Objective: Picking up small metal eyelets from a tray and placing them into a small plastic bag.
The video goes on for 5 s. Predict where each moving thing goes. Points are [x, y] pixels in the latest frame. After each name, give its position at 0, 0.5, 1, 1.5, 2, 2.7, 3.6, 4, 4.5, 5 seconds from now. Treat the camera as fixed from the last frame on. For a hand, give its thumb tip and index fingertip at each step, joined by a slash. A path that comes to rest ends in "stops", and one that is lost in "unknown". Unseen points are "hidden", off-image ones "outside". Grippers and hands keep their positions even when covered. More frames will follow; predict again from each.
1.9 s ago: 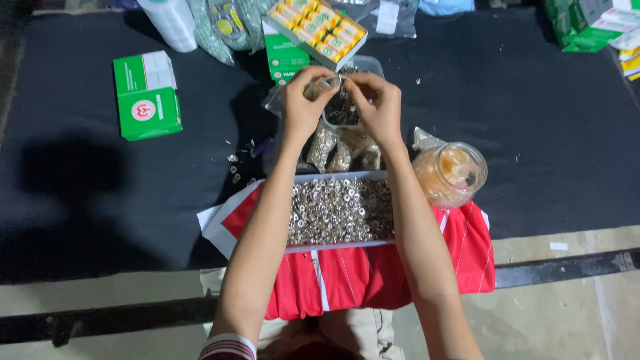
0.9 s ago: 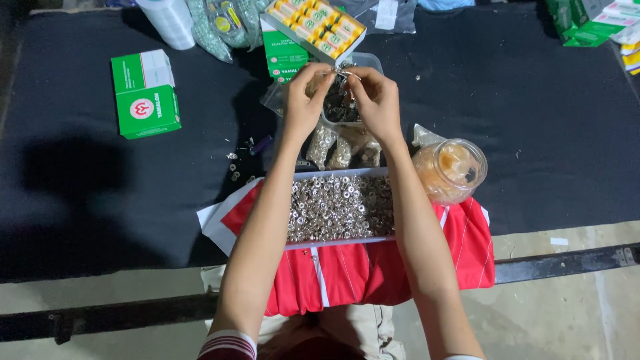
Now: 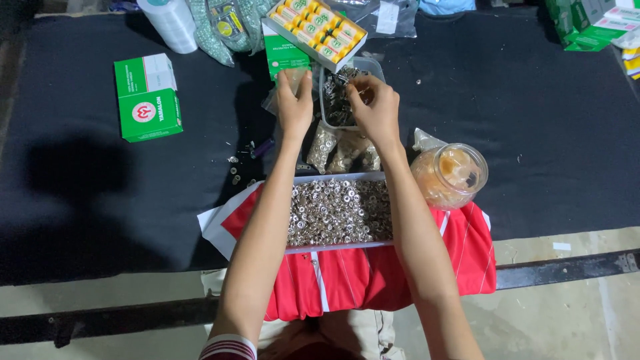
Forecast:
small plastic bag filled with metal parts: [295, 81] [297, 82] [305, 79] [308, 78] [320, 92] [327, 97] [326, 93] [328, 91] [316, 85] [332, 101]
small silver metal clip: [343, 79] [397, 80] stops
left hand: [309, 73]/[296, 74] [303, 68]/[308, 82] [317, 85]/[304, 89] [317, 73]/[318, 79] [336, 93]/[328, 80] [338, 107]/[337, 83] [333, 99]/[324, 84] [340, 92]/[329, 87] [300, 65]/[316, 56] [329, 80]/[338, 89]
right hand: [351, 85]/[350, 81] [330, 108]/[347, 98] [336, 117]/[343, 105] [347, 98]/[346, 99] [354, 88]/[354, 81] [344, 89]/[346, 75] [348, 93]/[335, 75] [351, 79]/[356, 68] [360, 78]/[355, 81] [345, 84]/[340, 73]

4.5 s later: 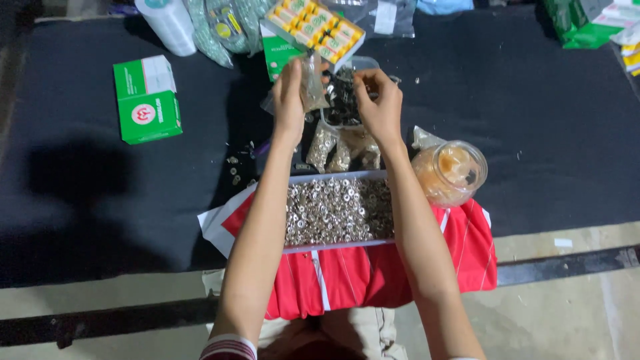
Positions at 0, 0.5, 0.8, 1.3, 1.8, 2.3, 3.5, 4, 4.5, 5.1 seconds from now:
small plastic bag filled with metal parts: [313, 84] [329, 100] [332, 97] [307, 87] [308, 100] [308, 113] [308, 113] hidden hidden hidden
empty clear plastic bag: hidden hidden hidden hidden hidden hidden [367, 77] [312, 62] [317, 69] [324, 77]
left hand: [297, 64]/[313, 55] [326, 79]/[336, 88] [329, 80]/[338, 89] [293, 69]/[302, 69] [321, 97]/[321, 102] [284, 68]/[291, 94] [347, 140]/[352, 147] [310, 65]/[314, 69] [322, 68]/[318, 72] [317, 77]/[309, 47]
right hand: [358, 77]/[353, 80] [342, 82]/[337, 72] [345, 81]/[341, 72] [358, 82]/[356, 82] [368, 72]/[362, 76] [456, 173]/[464, 160] [375, 78]/[374, 72] [365, 89]/[362, 73] [358, 114]/[354, 109] [359, 86]/[354, 78]

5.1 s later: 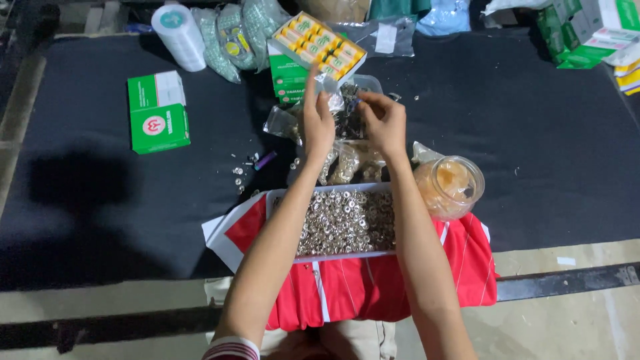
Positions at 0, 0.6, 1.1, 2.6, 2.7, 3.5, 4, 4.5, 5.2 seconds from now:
empty clear plastic bag: [328, 93] [330, 100] [329, 96] [323, 100] [323, 96] [336, 99] [336, 104] [341, 115] [348, 128]
small dark blue clip: [358, 99] [354, 98] [354, 99] [332, 63] stops
left hand: [321, 93]/[315, 66] [351, 103]/[352, 98] [347, 100]/[350, 97] [319, 93]/[312, 92] [317, 97]/[305, 91] [351, 102]/[335, 82] [345, 98]/[340, 86] [345, 98]/[351, 100] [349, 102]/[352, 98]
right hand: [361, 103]/[357, 95] [354, 104]/[356, 89] [356, 100]/[357, 91] [352, 126]/[353, 115] [354, 123]/[352, 116] [357, 107]/[356, 109] [353, 108]/[351, 104] [355, 106]/[359, 96] [354, 108]/[354, 104]

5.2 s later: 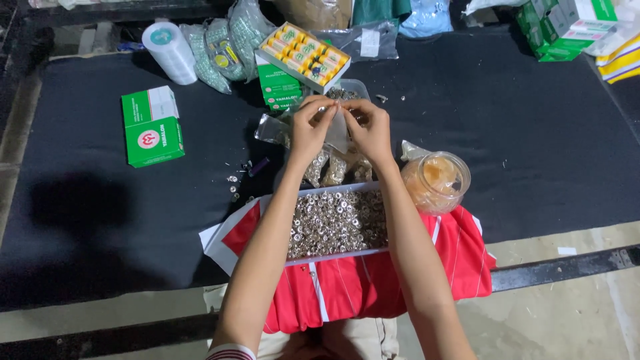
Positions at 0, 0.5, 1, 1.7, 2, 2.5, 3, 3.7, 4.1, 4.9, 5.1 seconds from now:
empty clear plastic bag: [335, 130] [339, 113] [328, 103] [324, 112] [322, 112] [308, 104] [310, 107] [308, 105] [316, 110] stops
left hand: [334, 105]/[337, 101] [323, 98]/[333, 97] [329, 102]/[313, 83] [333, 105]/[331, 109] [330, 104]/[328, 100] [318, 99]/[311, 89] [324, 103]/[311, 100] [315, 100]/[308, 95] [336, 115]/[313, 93] [336, 120]/[316, 96] [333, 119]/[316, 95]
right hand: [340, 111]/[339, 106] [356, 108]/[354, 108] [348, 107]/[344, 100] [336, 118]/[337, 117] [333, 119]/[329, 104] [344, 112]/[347, 93] [324, 132]/[327, 116] [326, 129]/[332, 114] [336, 120]/[336, 114] [341, 108]/[342, 100] [340, 109]/[342, 101]

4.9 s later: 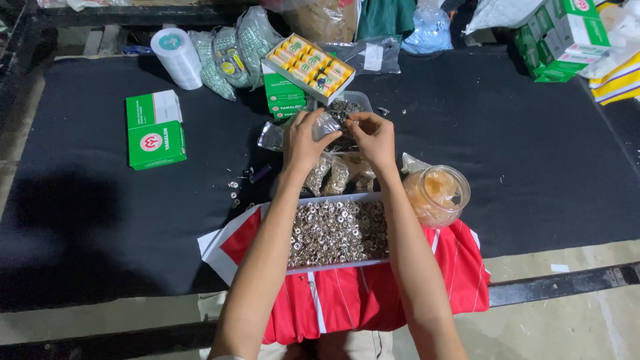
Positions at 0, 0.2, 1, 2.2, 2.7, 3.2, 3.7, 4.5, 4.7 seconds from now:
empty clear plastic bag: [325, 125] [323, 125] [325, 127] [316, 124] [315, 125] [313, 120] [316, 120] [323, 116] [327, 124]
left hand: [341, 132]/[321, 109] [338, 131]/[321, 107] [341, 134]/[331, 111] [333, 118]/[332, 109] [328, 114]/[335, 106] [328, 118]/[313, 103] [328, 118]/[316, 106] [325, 122]/[320, 105] [338, 125]/[327, 108]
right hand: [345, 121]/[347, 113] [345, 122]/[346, 114] [346, 123]/[347, 115] [341, 122]/[344, 115] [338, 123]/[344, 115] [336, 103]/[340, 98] [351, 107]/[354, 106] [337, 140]/[337, 129] [340, 139]/[336, 131]

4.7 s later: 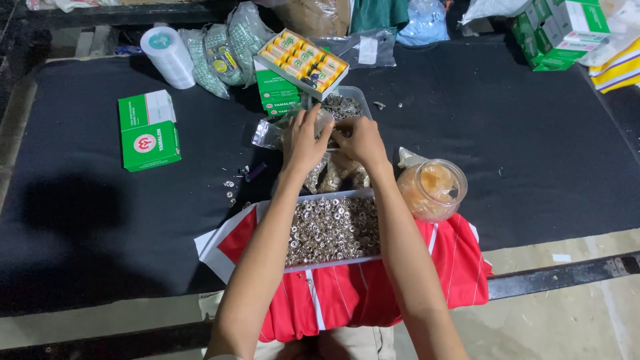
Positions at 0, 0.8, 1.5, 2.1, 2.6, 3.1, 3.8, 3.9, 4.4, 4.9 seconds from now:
empty clear plastic bag: [321, 121] [309, 117] [311, 112] [301, 111] [306, 110] [309, 118] [318, 123] [319, 124] [324, 122] [300, 110]
left hand: [331, 121]/[320, 105] [317, 114]/[303, 104] [321, 109]/[310, 103] [309, 107]/[298, 104] [318, 105]/[304, 95] [323, 122]/[307, 99] [328, 133]/[316, 108] [331, 134]/[320, 107] [335, 128]/[325, 106] [278, 97]/[306, 91]
right hand: [334, 136]/[330, 127] [333, 85]/[331, 81] [325, 138]/[328, 126] [316, 136]/[315, 115] [326, 128]/[322, 121] [341, 119]/[339, 110] [344, 117]/[346, 105] [344, 116]/[347, 104] [337, 115]/[335, 103] [324, 135]/[334, 124]

